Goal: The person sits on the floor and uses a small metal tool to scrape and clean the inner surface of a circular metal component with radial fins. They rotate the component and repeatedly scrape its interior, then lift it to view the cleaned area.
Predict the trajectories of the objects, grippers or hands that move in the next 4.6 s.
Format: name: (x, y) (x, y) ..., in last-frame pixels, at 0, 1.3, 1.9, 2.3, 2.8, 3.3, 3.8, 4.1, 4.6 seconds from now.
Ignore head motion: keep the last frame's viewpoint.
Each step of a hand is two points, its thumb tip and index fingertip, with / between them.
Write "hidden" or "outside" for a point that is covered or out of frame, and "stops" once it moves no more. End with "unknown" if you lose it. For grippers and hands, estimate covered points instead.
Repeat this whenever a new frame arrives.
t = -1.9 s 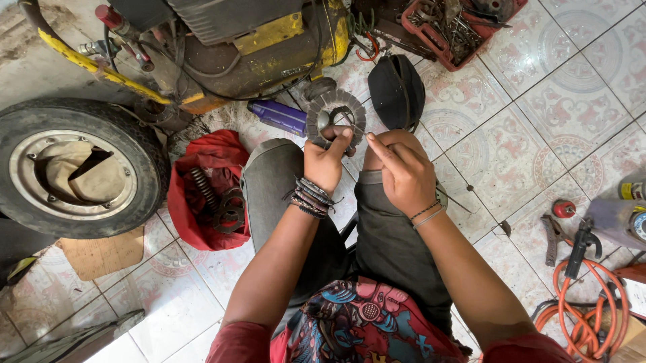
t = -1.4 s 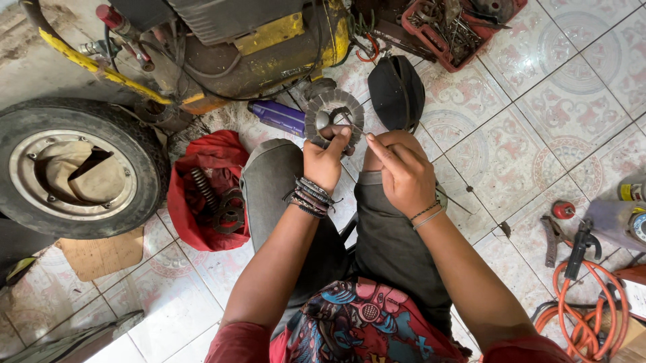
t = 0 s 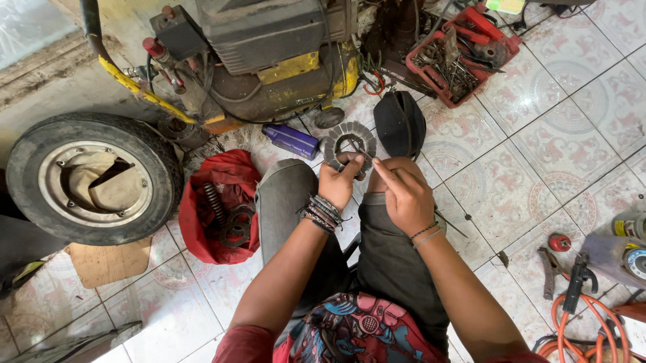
ring-shaped metal clutch plate with radial segments: (349, 148) (342, 145) (350, 146) (343, 144) (343, 145) (322, 137) (346, 144) (345, 144) (341, 149)
thin metal hacksaw blade: (389, 174) (388, 171) (389, 174) (389, 173) (390, 175) (387, 176) (392, 175) (398, 176) (401, 184)
left hand: (360, 156)/(364, 160) (353, 153)/(358, 156) (360, 156)/(364, 161) (353, 152)/(358, 158) (353, 154)/(358, 158) (334, 145)/(337, 147) (356, 154)/(360, 156) (355, 154)/(358, 157) (347, 160)/(352, 164)

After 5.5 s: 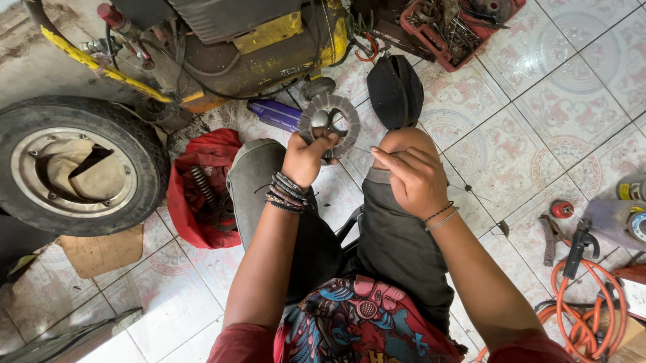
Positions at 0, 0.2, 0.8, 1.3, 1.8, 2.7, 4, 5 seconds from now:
ring-shaped metal clutch plate with radial segments: (329, 124) (321, 119) (326, 120) (322, 67) (331, 5) outside outside outside
thin metal hacksaw blade: (396, 159) (401, 158) (393, 145) (410, 97) (411, 89) outside outside outside
left hand: (335, 136)/(341, 142) (322, 129)/(329, 135) (322, 128)/(328, 130) (313, 72)/(321, 89) (311, 3)/(338, 36) outside outside outside
right hand: (399, 163)/(371, 147) (403, 158)/(380, 140) (392, 146)/(365, 131) (420, 107)/(404, 75) (413, 89)/(409, 69) outside/(418, 23) outside/(410, 13) outside/(418, 12)

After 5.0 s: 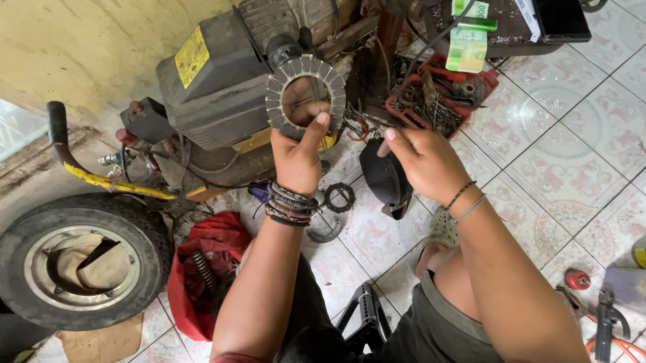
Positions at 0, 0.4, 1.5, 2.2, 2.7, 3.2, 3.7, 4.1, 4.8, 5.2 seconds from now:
ring-shaped metal clutch plate with radial segments: (306, 97) (339, 114) (356, 91) (354, 91) (341, 86) (327, 83) (317, 85) (301, 84) (308, 82) (318, 83)
thin metal hacksaw blade: (399, 132) (414, 119) (398, 129) (393, 137) (399, 136) (394, 137) (378, 142) (374, 144) (375, 143) (381, 143)
left hand: (325, 110)/(325, 100) (347, 136)/(345, 102) (350, 118)/(368, 137) (346, 120)/(362, 138) (333, 115)/(354, 132) (328, 117)/(349, 134) (326, 122)/(347, 138) (317, 121)/(339, 137) (315, 118)/(335, 135) (323, 119)/(336, 158)
right hand: (389, 128)/(381, 154) (399, 125)/(385, 126) (396, 121)/(385, 152) (388, 132)/(369, 145) (390, 134)/(378, 150) (389, 135)/(363, 146) (380, 133)/(356, 148) (376, 138)/(366, 162) (374, 131)/(354, 146) (378, 132)/(361, 142)

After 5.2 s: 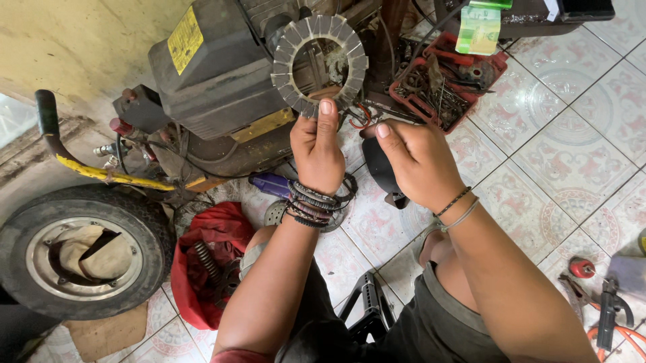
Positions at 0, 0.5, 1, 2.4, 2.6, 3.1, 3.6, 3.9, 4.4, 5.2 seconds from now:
ring-shaped metal clutch plate with radial segments: (319, 67) (323, 68) (317, 67) (326, 67) (327, 66) (334, 69) (340, 70) (305, 62) (311, 71) (294, 75)
thin metal hacksaw blade: (388, 132) (390, 129) (387, 131) (399, 127) (398, 126) (400, 129) (399, 130) (399, 132) (378, 134) (360, 140)
left hand: (325, 106)/(339, 147) (328, 106)/(339, 149) (321, 103)/(334, 148) (331, 107)/(342, 101) (329, 102)/(344, 91) (333, 103)/(347, 95) (325, 105)/(341, 99) (309, 100)/(325, 95) (320, 110)/(338, 106) (305, 117)/(327, 113)
right hand: (384, 120)/(365, 131) (386, 115)/(370, 125) (383, 117)/(366, 123) (387, 120)/(365, 129) (386, 120)/(367, 129) (387, 120)/(377, 140) (385, 120)/(375, 142) (386, 130)/(388, 155) (380, 126)/(354, 141) (362, 133)/(365, 168)

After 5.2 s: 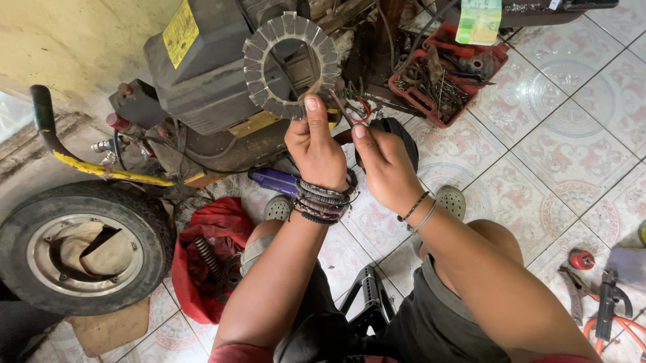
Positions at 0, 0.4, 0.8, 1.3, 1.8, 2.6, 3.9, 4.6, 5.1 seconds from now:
ring-shaped metal clutch plate with radial segments: (292, 67) (275, 56) (342, 64) (382, 73) (375, 71) (336, 66) (327, 61) (312, 59) (316, 59)
thin metal hacksaw blade: (359, 133) (374, 128) (424, 115) (430, 117) (423, 118) (383, 132) (390, 139) stops
left hand: (303, 110)/(325, 105) (289, 99)/(317, 100) (336, 98)/(357, 110) (356, 103)/(378, 117) (378, 120)/(378, 124) (343, 111)/(345, 120) (330, 105)/(335, 118) (320, 104)/(325, 122) (320, 110)/(325, 123)
right hand: (361, 125)/(365, 161) (377, 116)/(355, 147) (429, 91)/(392, 94) (418, 95)/(402, 102) (405, 95)/(391, 106) (375, 120)/(364, 139) (383, 130)/(353, 105) (379, 130)/(350, 117) (381, 128)/(349, 113)

